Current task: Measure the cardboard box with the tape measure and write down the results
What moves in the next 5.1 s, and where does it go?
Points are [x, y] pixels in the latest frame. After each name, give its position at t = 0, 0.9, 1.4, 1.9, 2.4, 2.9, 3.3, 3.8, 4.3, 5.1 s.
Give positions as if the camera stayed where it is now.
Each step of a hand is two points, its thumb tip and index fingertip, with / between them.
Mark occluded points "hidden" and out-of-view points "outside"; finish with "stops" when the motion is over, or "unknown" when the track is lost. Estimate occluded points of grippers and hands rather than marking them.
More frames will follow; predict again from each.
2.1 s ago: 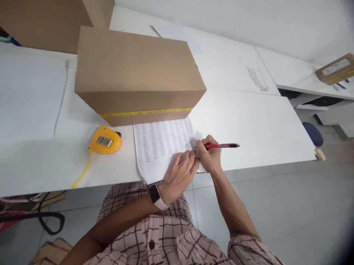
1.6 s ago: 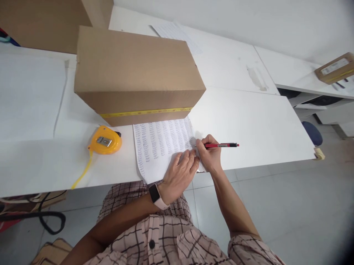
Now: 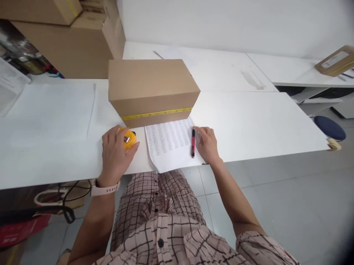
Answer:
yellow tape measure: [128, 138] [141, 155] [123, 126] [63, 76] [82, 78] [84, 76] [158, 162] [185, 171] [174, 168] [92, 97]
left hand: [138, 142]/[130, 129] [141, 168]/[142, 137] [109, 126]/[113, 91] [47, 56]/[56, 56] [67, 57]/[76, 56] [69, 52]/[80, 54] [152, 174]/[160, 132] [190, 190]/[190, 144] [176, 179]/[180, 137] [79, 86]/[85, 75]
right hand: [202, 137]/[193, 128] [145, 140]/[150, 141] [143, 93]/[158, 108] [191, 63]/[196, 68] [179, 68]/[176, 81] [178, 71]/[186, 80] [167, 38]/[171, 56] [148, 47]/[155, 59] [157, 29]/[160, 51] [171, 57]/[174, 70]

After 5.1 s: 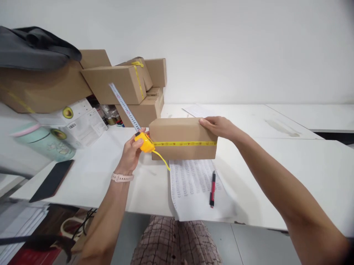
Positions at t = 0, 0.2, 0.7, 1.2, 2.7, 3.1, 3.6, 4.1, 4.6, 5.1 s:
cardboard box with yellow tape stripe: [184, 138] [182, 130] [181, 123] [182, 124] [180, 138] stops
yellow tape measure: [144, 142] [147, 137] [192, 193] [193, 207] [188, 222] [187, 218] [186, 217] [183, 211] [180, 202] [178, 197]
red and black pen: [212, 189] [212, 189] [212, 189] [212, 189] [212, 189] [212, 189] [212, 189] [212, 189] [218, 188] [232, 194]
left hand: [144, 139]/[145, 130] [152, 137]/[149, 121] [194, 202]/[197, 173] [198, 222]/[199, 185] [191, 247]/[196, 201] [189, 244]/[189, 195] [187, 238]/[183, 187] [181, 230]/[179, 183] [181, 214]/[174, 179] [178, 204]/[173, 176]
right hand: [198, 120]/[200, 126] [194, 107]/[199, 118] [191, 95]/[193, 108] [187, 101]/[194, 111] [207, 121]/[199, 127] [205, 122]/[200, 139] [191, 179]/[198, 195] [211, 173]/[218, 188] [213, 178]/[213, 172] [221, 187]/[220, 179]

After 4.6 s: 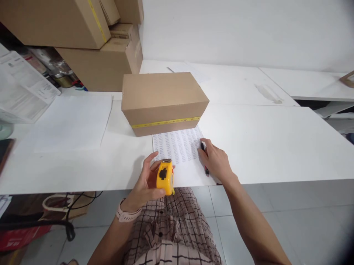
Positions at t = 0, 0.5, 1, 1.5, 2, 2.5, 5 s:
yellow tape measure: [165, 177] [163, 172] [140, 155] [138, 149] stops
red and black pen: [204, 158] [221, 165] [200, 172] [200, 171] [210, 166] [212, 167] [189, 180]
left hand: [166, 190]/[158, 153] [162, 181]/[156, 151] [148, 163]/[137, 138] [166, 181]/[169, 172] [163, 185]/[167, 180] [167, 186]/[169, 178] [174, 186]/[181, 180]
right hand: [200, 148]/[199, 142] [209, 157]/[208, 149] [193, 164]/[191, 160] [192, 165]/[192, 161] [205, 158]/[209, 152] [204, 155]/[210, 155] [159, 178]/[158, 170]

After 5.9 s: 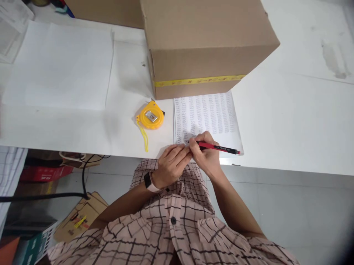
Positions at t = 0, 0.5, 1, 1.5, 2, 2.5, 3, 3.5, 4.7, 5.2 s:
red and black pen: [215, 147] [213, 146] [214, 146] [214, 146] [217, 145] [215, 145] [215, 145] [215, 145] [233, 135] [257, 141]
left hand: [186, 158]/[194, 154] [186, 157]/[194, 154] [187, 157]/[195, 154] [187, 157]/[195, 153] [187, 157]/[194, 152] [187, 157]/[194, 152] [186, 157]/[194, 153] [187, 157]/[194, 152] [182, 155]/[193, 154] [163, 126]/[155, 107]
right hand: [191, 139]/[196, 145] [190, 139]/[195, 146] [191, 139]/[196, 145] [192, 139]/[196, 145] [193, 138]/[199, 145] [192, 139]/[198, 145] [192, 138]/[198, 145] [194, 137]/[199, 145] [233, 126]/[225, 118] [252, 122]/[246, 112]

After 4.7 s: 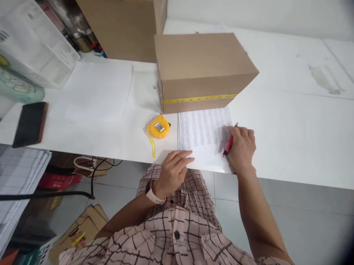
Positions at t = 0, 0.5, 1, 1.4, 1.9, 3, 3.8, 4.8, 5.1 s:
cardboard box with yellow tape stripe: [203, 71] [203, 71] [203, 71] [203, 71] [203, 71] [203, 71] [203, 71] [192, 48] [191, 46]
yellow tape measure: [159, 127] [162, 130] [191, 108] [112, 36] [123, 47] [215, 144] [215, 136] [169, 94] [194, 135]
red and black pen: [230, 142] [244, 143] stops
left hand: [186, 160]/[195, 159] [170, 133]/[164, 119] [195, 112]/[195, 89] [103, 4]/[121, 20] [122, 22]/[133, 34] [260, 154]/[232, 132] [234, 136]/[221, 120] [182, 97]/[171, 74] [204, 139]/[197, 120]
right hand: [232, 136]/[225, 129] [246, 132]/[241, 123] [223, 87]/[216, 117] [282, 9]/[277, 32] unknown

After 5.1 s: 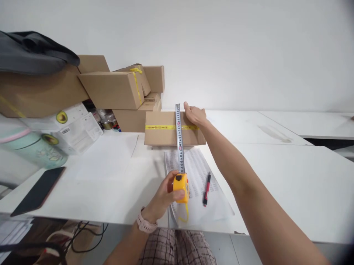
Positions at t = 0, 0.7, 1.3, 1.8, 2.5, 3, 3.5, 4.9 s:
cardboard box with yellow tape stripe: [174, 129] [174, 128] [172, 135] [175, 145] stops
yellow tape measure: [180, 188] [186, 196] [173, 212] outside [160, 187] [168, 182] stops
red and black pen: [207, 188] [207, 188] [207, 188] [207, 188] [207, 190] [226, 200] [207, 208] [209, 203]
left hand: [185, 191]/[182, 175] [194, 204]/[187, 184] [181, 223]/[174, 194] outside/[193, 244] [166, 199]/[161, 174] [178, 211]/[181, 198] [200, 251]/[196, 218] [197, 240]/[195, 218]
right hand: [185, 102]/[185, 114] [179, 107]/[185, 116] [181, 115]/[187, 122] [255, 163]/[243, 171] [203, 186]/[208, 186] [219, 191]/[212, 187] [189, 193]/[187, 195] [188, 196]/[196, 206]

